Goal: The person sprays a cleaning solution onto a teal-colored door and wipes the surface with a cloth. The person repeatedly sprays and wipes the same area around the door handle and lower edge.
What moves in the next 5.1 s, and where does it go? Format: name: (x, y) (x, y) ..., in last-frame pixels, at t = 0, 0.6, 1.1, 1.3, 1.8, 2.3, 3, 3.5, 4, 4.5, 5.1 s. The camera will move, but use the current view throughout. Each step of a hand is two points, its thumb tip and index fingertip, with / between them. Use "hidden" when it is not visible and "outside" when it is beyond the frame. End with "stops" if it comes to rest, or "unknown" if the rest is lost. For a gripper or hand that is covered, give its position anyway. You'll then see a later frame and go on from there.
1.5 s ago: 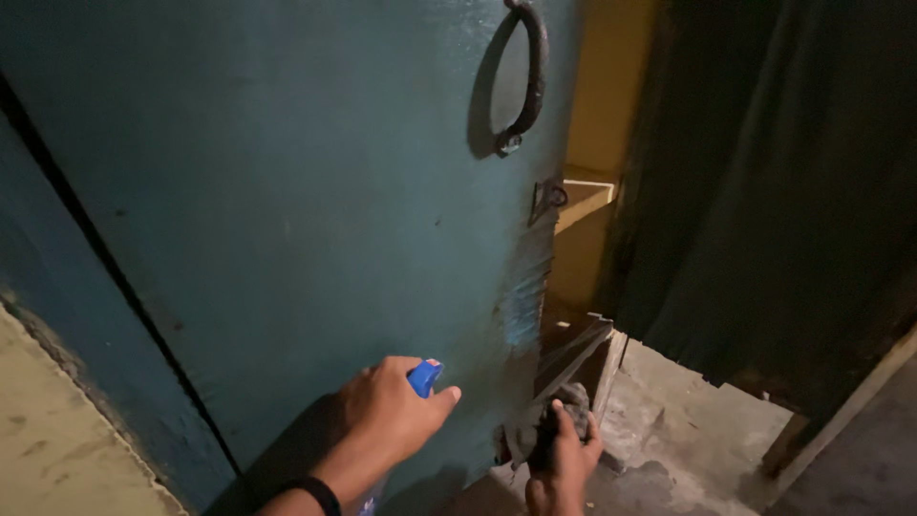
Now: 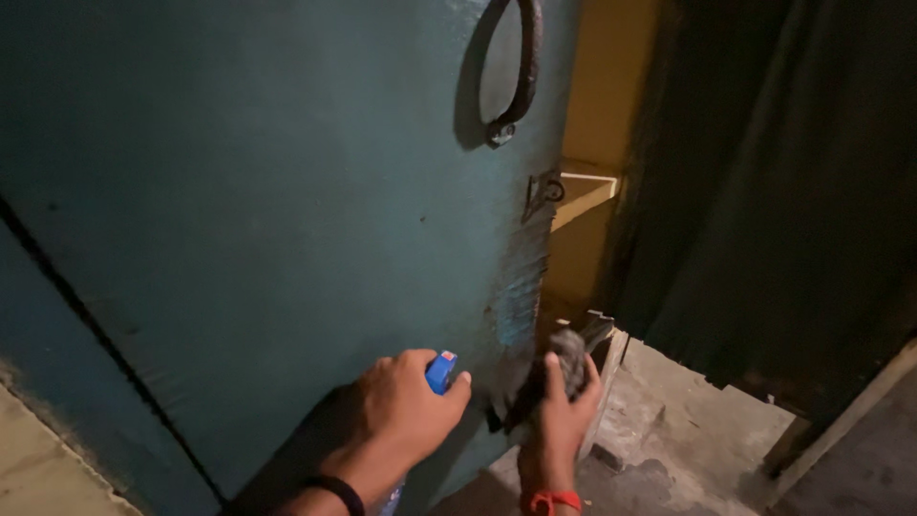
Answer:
clear spray bottle with blue nozzle: (408, 447) (370, 438) (342, 447) (342, 448) (344, 446) (356, 440) (355, 447) (314, 459) (307, 450) (302, 454) (256, 477)
grey checkered cloth: (556, 370) (479, 425) (482, 421) (483, 445) (521, 374) (508, 398) (446, 432) outside (432, 414) (436, 478) (395, 491)
left hand: (467, 373)/(439, 384) (427, 353)/(404, 365) (400, 359)/(379, 377) (398, 359)/(377, 371) (401, 364)/(379, 381) (411, 357)/(390, 375) (415, 363)/(399, 365) (380, 365)/(357, 382) (370, 357)/(349, 377) (366, 348)/(345, 366) (323, 374)/(310, 385)
right hand: (554, 352)/(586, 349) (475, 402)/(494, 406) (477, 405)/(507, 398) (494, 414)/(512, 412) (519, 361)/(543, 356) (502, 384)/(531, 379) (440, 419)/(476, 409) (458, 501)/(449, 500) (427, 408)/(452, 401) (438, 459)/(472, 463) (379, 489)/(426, 476)

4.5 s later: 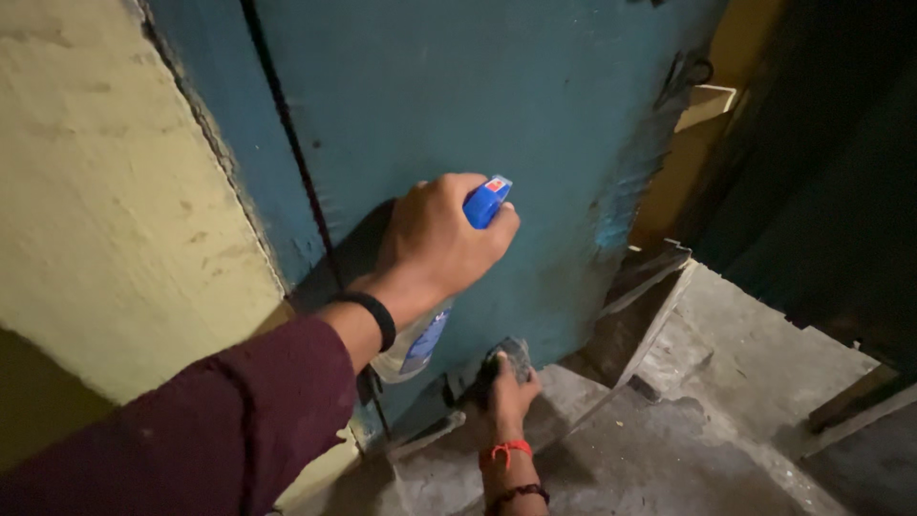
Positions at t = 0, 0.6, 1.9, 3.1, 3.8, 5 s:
clear spray bottle with blue nozzle: (436, 290) (411, 291) (329, 337) (328, 361) (308, 361) (305, 327)
grey checkered cloth: (499, 367) (468, 366) (441, 343) (427, 410) (386, 421) (471, 319)
left hand: (509, 202)/(481, 219) (483, 208)/(464, 220) (400, 254)/(389, 262) (407, 289)/(393, 285) (389, 283)/(364, 292) (381, 236)/(358, 261)
right hand: (505, 351)/(533, 363) (456, 360)/(497, 360) (419, 340)/(466, 340) (410, 408)/(450, 404) (361, 437)/(408, 401) (457, 320)/(500, 303)

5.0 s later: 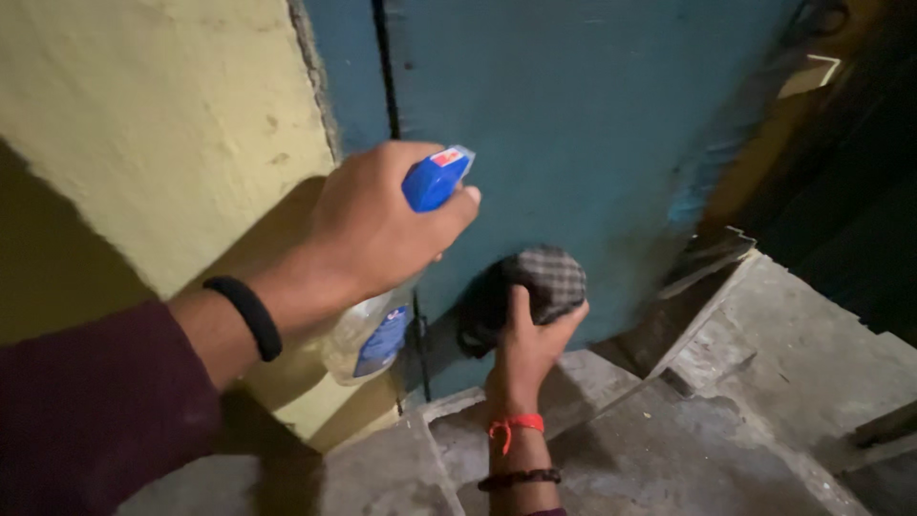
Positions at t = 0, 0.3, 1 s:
clear spray bottle with blue nozzle: (390, 275) (392, 294) (406, 286)
grey checkered cloth: (533, 290) (526, 325) (544, 320)
left hand: (477, 189)/(447, 214) (480, 213)/(446, 221) (492, 213)/(456, 221)
right hand: (519, 289)/(565, 277) (515, 312)/(533, 294) (554, 299)/(552, 294)

